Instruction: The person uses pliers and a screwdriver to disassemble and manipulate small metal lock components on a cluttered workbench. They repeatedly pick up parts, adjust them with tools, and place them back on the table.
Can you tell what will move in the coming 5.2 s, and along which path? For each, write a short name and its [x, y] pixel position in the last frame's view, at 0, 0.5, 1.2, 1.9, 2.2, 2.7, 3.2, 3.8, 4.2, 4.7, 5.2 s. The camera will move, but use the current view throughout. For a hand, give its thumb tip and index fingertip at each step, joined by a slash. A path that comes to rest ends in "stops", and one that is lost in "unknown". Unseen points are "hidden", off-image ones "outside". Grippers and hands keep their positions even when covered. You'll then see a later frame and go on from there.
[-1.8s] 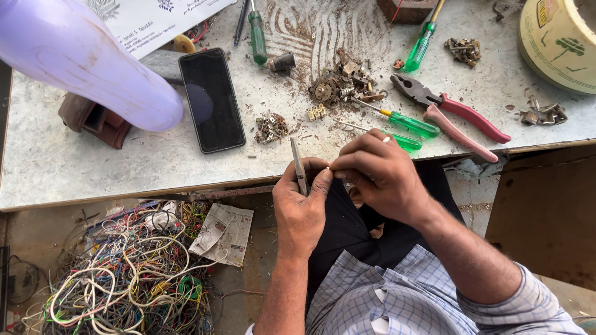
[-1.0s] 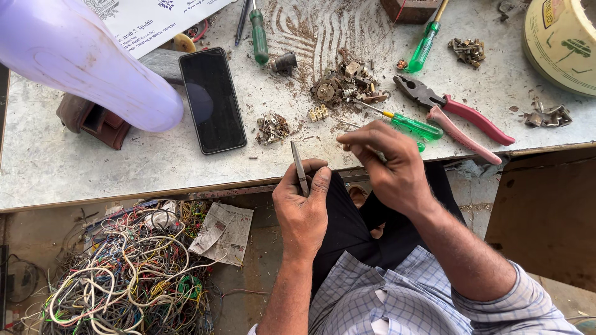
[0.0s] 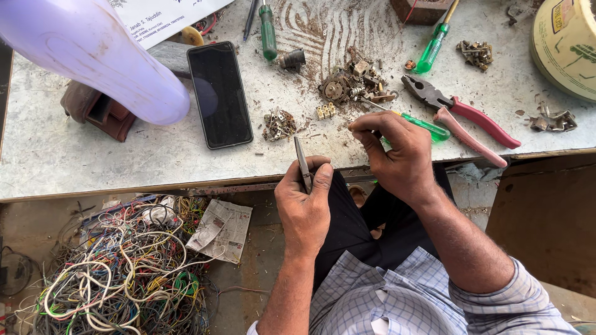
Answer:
steel needle-nose pliers: [304, 170] [300, 172] [281, 169] [248, 176] [254, 172] [272, 171] [273, 169] [296, 171] [381, 193] [345, 172] [326, 172]
small thin metal lock piece: hidden hidden hidden hidden hidden [303, 159] [301, 159] [345, 105] hidden hidden hidden
left hand: [328, 166]/[329, 166] [329, 166]/[326, 164] [315, 161]/[309, 160] [272, 160]/[271, 155] [279, 159]/[276, 153] [298, 163]/[298, 158] [297, 162]/[296, 157] [315, 176]/[316, 164] [387, 202]/[390, 174] [350, 185]/[345, 182] [336, 177]/[339, 186]
right hand: [358, 131]/[357, 126] [443, 107]/[451, 90] [505, 63]/[500, 57] [357, 141]/[352, 135] [315, 122]/[306, 116] [312, 166]/[304, 151] [308, 165]/[306, 154] [361, 111]/[354, 104] [425, 111]/[428, 101] [385, 98]/[382, 92] [366, 99]/[372, 91]

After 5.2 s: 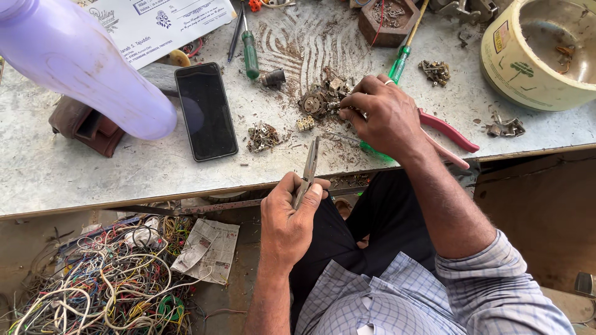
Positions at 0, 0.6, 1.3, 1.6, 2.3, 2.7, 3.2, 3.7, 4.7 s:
steel needle-nose pliers: [306, 180] [307, 182] [297, 182] [301, 181] [298, 173] [299, 172] [304, 172] [304, 173] [320, 178]
left hand: [316, 184]/[318, 193] [319, 186]/[323, 192] [309, 185]/[312, 196] [311, 187]/[318, 195] [311, 186]/[316, 190] [312, 185]/[315, 190] [316, 185]/[318, 189] [316, 185]/[318, 190] [328, 188]/[330, 195]
right hand: [340, 115]/[345, 108] [344, 104]/[347, 103] [410, 127]/[416, 113] [518, 127]/[523, 119] [434, 119]/[435, 110] [371, 114]/[373, 108] [382, 111]/[380, 109] [359, 100]/[359, 94] [364, 139]/[363, 130]

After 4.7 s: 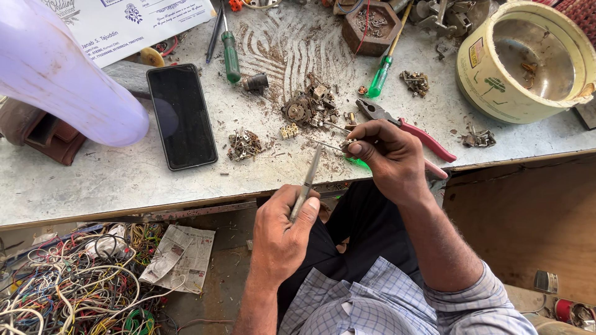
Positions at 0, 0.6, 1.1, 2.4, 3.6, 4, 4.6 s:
steel needle-nose pliers: [306, 187] [322, 186] [324, 185] [317, 185] [312, 194] [327, 194] [329, 200]
small silver metal fitting with hole: [347, 145] [336, 160] [335, 169] [329, 173] [320, 184] [334, 180] [343, 186]
left hand: [315, 198]/[316, 204] [324, 199]/[335, 204] [327, 198]/[340, 201] [318, 197]/[329, 212] [334, 219]/[328, 217] [343, 222]/[339, 224] [355, 218]/[345, 215]
right hand: [351, 147]/[350, 138] [336, 166]/[340, 158] [336, 175]/[340, 168] [327, 180]/[333, 176] [324, 182]/[324, 173] [338, 184]/[340, 170] [343, 197]/[346, 182]

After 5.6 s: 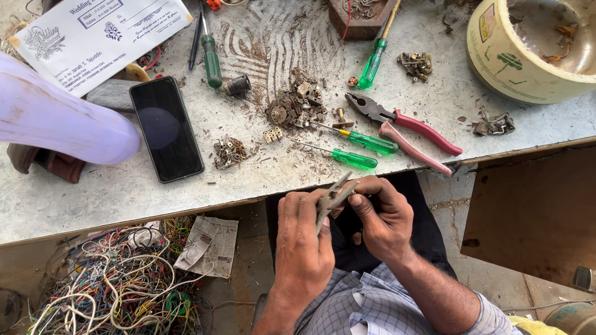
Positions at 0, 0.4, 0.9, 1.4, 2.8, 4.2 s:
steel needle-nose pliers: [327, 202] [308, 208] [304, 201] [305, 201] [298, 195] [320, 205]
small silver metal fitting with hole: [352, 192] [337, 209] [329, 210] [331, 209] hidden [534, 162]
left hand: [325, 217]/[327, 195] [339, 218]/[326, 205] [326, 212]/[328, 211] [328, 214]/[330, 211] [315, 202]/[316, 197] [338, 215]/[343, 206]
right hand: [353, 200]/[349, 195] [340, 211]/[333, 207] [337, 218]/[329, 217] [341, 216]/[329, 218] outside [550, 169]/[545, 169]

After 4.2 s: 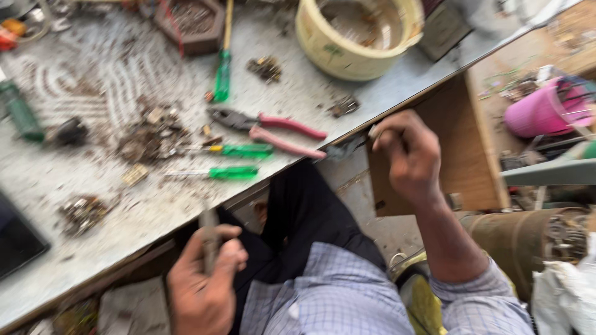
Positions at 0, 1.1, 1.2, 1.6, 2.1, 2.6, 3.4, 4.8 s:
steel needle-nose pliers: [210, 242] [206, 233] [210, 231] [169, 312] outside outside outside outside
small silver metal fitting with hole: [374, 132] [256, 247] [255, 249] [221, 314] outside outside outside outside
left hand: [233, 244]/[236, 232] [244, 246]/[234, 241] [244, 247]/[236, 240] [211, 316]/[202, 316] outside outside outside outside
right hand: [386, 134]/[383, 135] [258, 254]/[259, 240] [259, 256]/[257, 242] [224, 316]/[218, 308] outside outside outside outside

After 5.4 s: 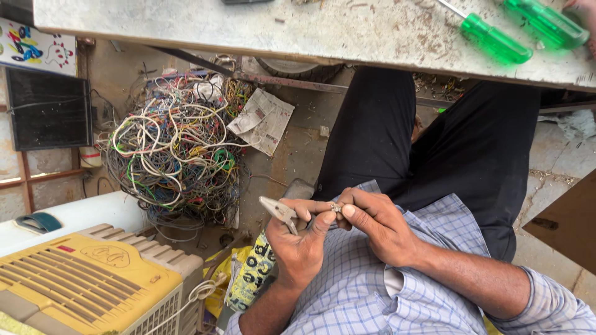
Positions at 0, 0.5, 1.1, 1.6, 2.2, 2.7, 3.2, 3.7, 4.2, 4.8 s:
steel needle-nose pliers: [285, 214] [282, 210] [281, 206] [282, 202] [288, 201] [309, 191] [354, 194] [357, 197] [361, 192] [359, 190]
small silver metal fitting with hole: [337, 208] [334, 205] [332, 203] [332, 201] [335, 202] [351, 189] [376, 173] [367, 179] [373, 177] [371, 176]
left hand: [328, 217]/[308, 218] [324, 213]/[305, 212] [321, 207]/[303, 209] [324, 207]/[305, 207] [327, 205]/[309, 205] [331, 199]/[332, 194] [361, 215]/[370, 185] [364, 213]/[372, 192] [373, 211]/[382, 196] [371, 211]/[381, 204]
right hand: [346, 209]/[341, 223] [342, 206]/[340, 213] [338, 207]/[339, 203] [336, 210]/[337, 201] [339, 208]/[341, 199] [358, 194]/[358, 188] [379, 181]/[386, 172] [372, 188]/[378, 180] [378, 183]/[384, 172] [377, 183]/[381, 172]

